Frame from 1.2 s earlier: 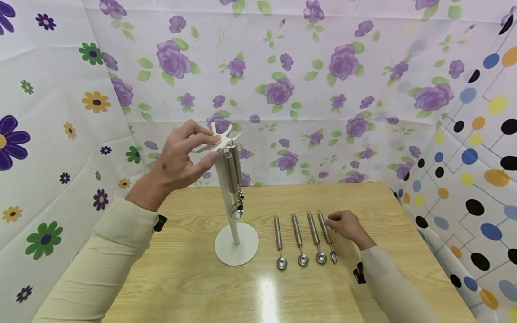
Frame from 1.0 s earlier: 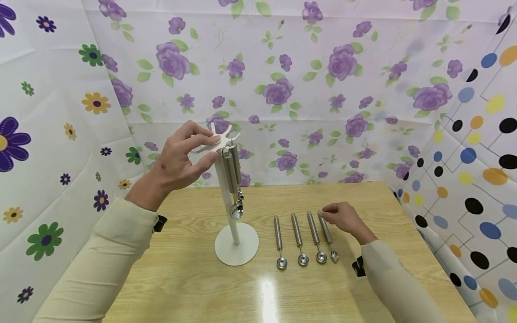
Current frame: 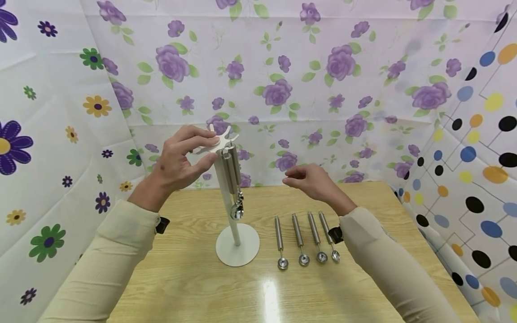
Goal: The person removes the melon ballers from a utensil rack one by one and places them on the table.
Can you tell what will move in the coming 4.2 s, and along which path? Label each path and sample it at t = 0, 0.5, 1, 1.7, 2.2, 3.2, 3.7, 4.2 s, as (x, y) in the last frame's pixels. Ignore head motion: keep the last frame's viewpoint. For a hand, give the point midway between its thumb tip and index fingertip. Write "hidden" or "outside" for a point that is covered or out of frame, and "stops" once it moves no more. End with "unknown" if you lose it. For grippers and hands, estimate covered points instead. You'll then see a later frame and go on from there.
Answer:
small round steel melon baller: (238, 173) (238, 173) (238, 173) (238, 173) (242, 168) (275, 181) (294, 193) (313, 195)
right hand: (281, 178) (265, 166) (240, 166) (232, 165) (237, 163) (271, 178) (290, 187) (308, 191)

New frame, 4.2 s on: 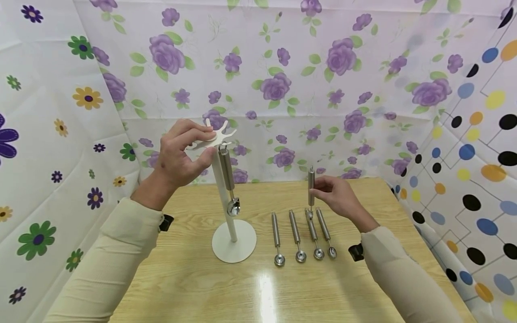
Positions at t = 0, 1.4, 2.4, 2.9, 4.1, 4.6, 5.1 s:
small round steel melon baller: (311, 193) (339, 220) (343, 227) (342, 229) (339, 233) stops
right hand: (306, 188) (332, 211) (335, 215) (333, 217) (331, 218) (321, 206) (295, 195)

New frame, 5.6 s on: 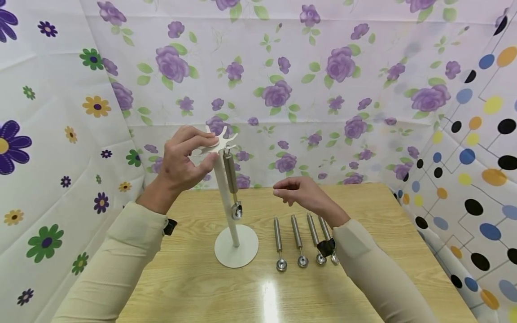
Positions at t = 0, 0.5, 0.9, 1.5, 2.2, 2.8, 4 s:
large steel melon baller: (232, 183) (232, 183) (233, 180) (238, 180) (276, 186) (313, 199) (356, 213)
right hand: (271, 190) (248, 183) (233, 180) (236, 181) (271, 188) (306, 198) (349, 210)

